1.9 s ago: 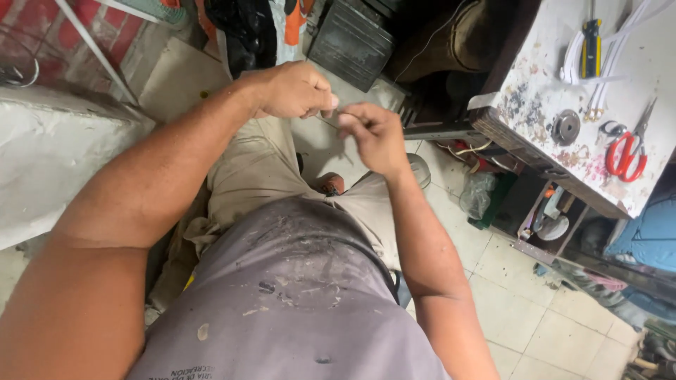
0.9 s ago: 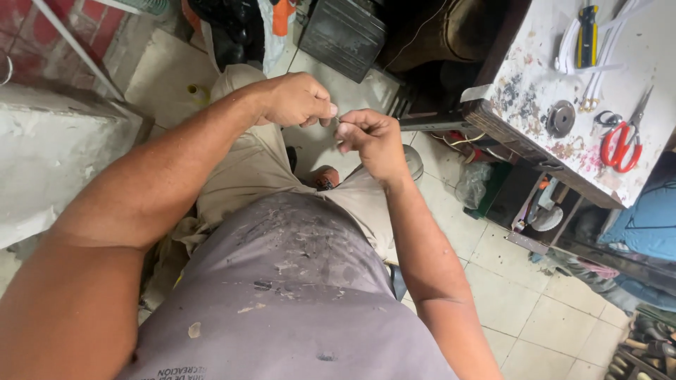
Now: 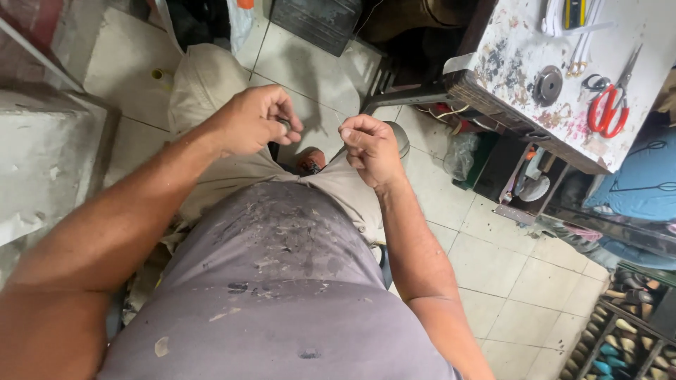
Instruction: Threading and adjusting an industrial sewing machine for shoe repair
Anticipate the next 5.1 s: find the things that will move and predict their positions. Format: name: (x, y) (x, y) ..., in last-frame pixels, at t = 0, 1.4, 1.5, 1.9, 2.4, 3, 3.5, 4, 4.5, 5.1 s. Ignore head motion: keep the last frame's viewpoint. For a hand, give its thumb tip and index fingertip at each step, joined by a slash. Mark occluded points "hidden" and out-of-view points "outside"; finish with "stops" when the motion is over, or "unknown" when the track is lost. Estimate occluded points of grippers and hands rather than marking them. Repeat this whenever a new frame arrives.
small dark metal bobbin: (285, 125) (326, 140) (324, 140) (329, 148) (319, 141) (313, 144) (316, 147) (310, 145) (307, 151) (303, 152)
thin white thread: (336, 131) (330, 147) (328, 151) (336, 137) (313, 158) (310, 159) (317, 138) (308, 157) (310, 137) (307, 138)
left hand: (282, 131)/(293, 119) (321, 147)/(328, 134) (320, 147)/(327, 133) (324, 155)/(333, 139) (318, 145)/(320, 136) (313, 146)/(316, 142) (318, 146)/(318, 143) (311, 143)/(311, 141) (309, 150)/(308, 145) (308, 154)/(305, 148)
right hand: (342, 133)/(342, 130) (326, 149)/(333, 155) (329, 150)/(333, 156) (340, 126)/(340, 131) (308, 170)/(307, 170) (313, 167)/(312, 169) (324, 143)/(316, 147) (312, 157)/(310, 165) (324, 145)/(310, 149) (325, 148)/(311, 151)

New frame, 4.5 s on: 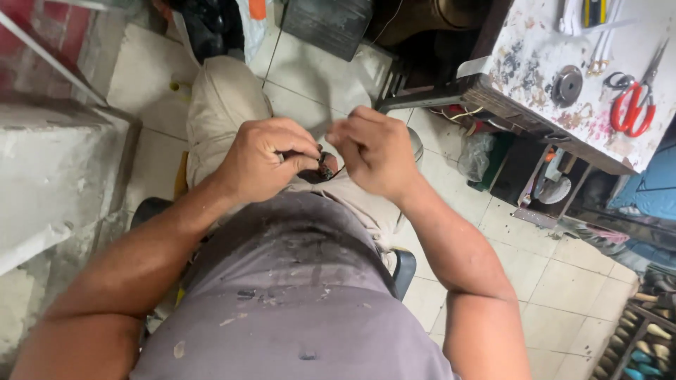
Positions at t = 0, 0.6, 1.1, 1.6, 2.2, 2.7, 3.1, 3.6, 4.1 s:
thin white thread: (323, 142) (321, 143) (322, 156) (324, 167) (318, 160) (322, 142) (314, 164) (318, 163) (324, 144)
right hand: (337, 150)/(323, 154) (338, 152)/(324, 156) (328, 163)/(323, 171) (326, 181)/(321, 186) (325, 162)/(325, 168) (327, 139)/(323, 148) (324, 173)/(319, 182) (323, 173)/(321, 180) (325, 148)/(320, 151)

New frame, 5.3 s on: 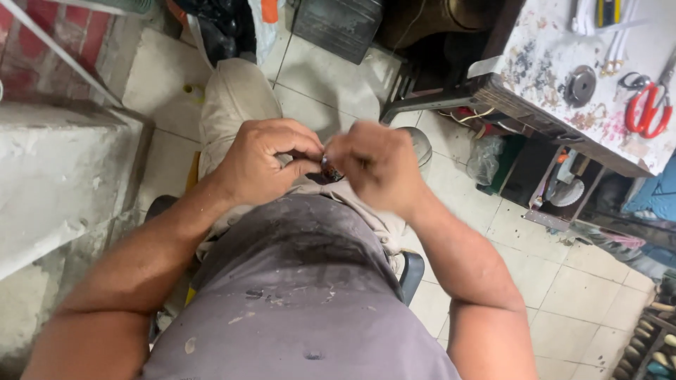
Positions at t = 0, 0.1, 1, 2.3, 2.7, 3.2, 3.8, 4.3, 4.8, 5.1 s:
thin white thread: (327, 151) (329, 152) (332, 171) (339, 162) (331, 162) (333, 147) (323, 172) (323, 169) (330, 144) (328, 149)
left hand: (326, 163)/(322, 156) (327, 161)/(323, 156) (336, 158)/(336, 152) (331, 170)/(327, 160) (329, 164)/(325, 157) (327, 152)/(325, 147) (329, 155)/(326, 150) stops
right hand: (327, 163)/(321, 170) (328, 153)/(325, 159) (338, 174)/(330, 181) (326, 157)/(333, 170) (314, 175)/(315, 172) (352, 151)/(335, 168) (336, 189)/(320, 195) (333, 180)/(316, 190) (344, 146)/(333, 155) (332, 155)/(325, 165)

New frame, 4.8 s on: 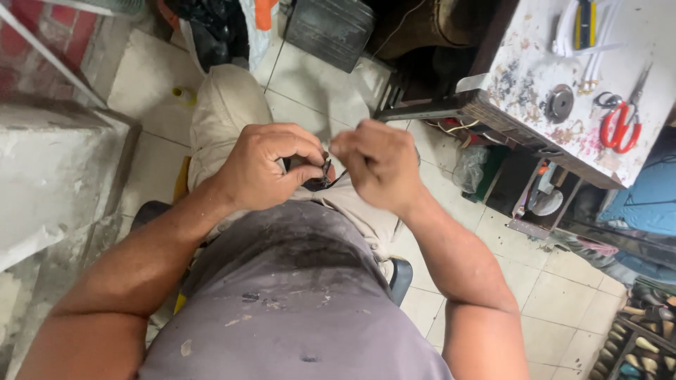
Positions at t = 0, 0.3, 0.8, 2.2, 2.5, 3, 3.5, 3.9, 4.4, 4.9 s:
small dark metal bobbin: (325, 166) (323, 165) (324, 158) (327, 159) (330, 157) (321, 157) (323, 158) (328, 167) (331, 167) (329, 152)
thin white thread: (327, 153) (326, 158) (320, 173) (326, 168) (331, 146) (324, 155) (320, 171) (331, 159) (334, 159) (326, 167)
right hand: (340, 155)/(330, 164) (329, 163)/(322, 174) (325, 182)/(322, 188) (328, 164)/(320, 167) (332, 150)/(327, 155) (326, 168)/(319, 175) (326, 180)/(318, 184) (332, 165)/(326, 168) (336, 163)/(331, 171) (337, 185)/(326, 188)

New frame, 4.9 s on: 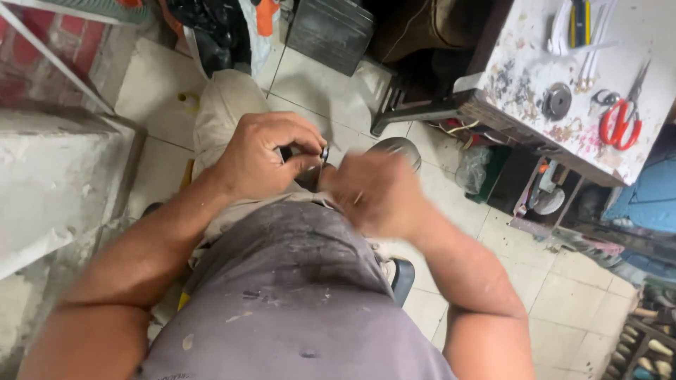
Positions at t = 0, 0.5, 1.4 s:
thin white thread: (322, 168) (334, 142) (317, 174)
right hand: (333, 186)/(323, 188) (337, 144)/(331, 150) (323, 178)/(316, 182)

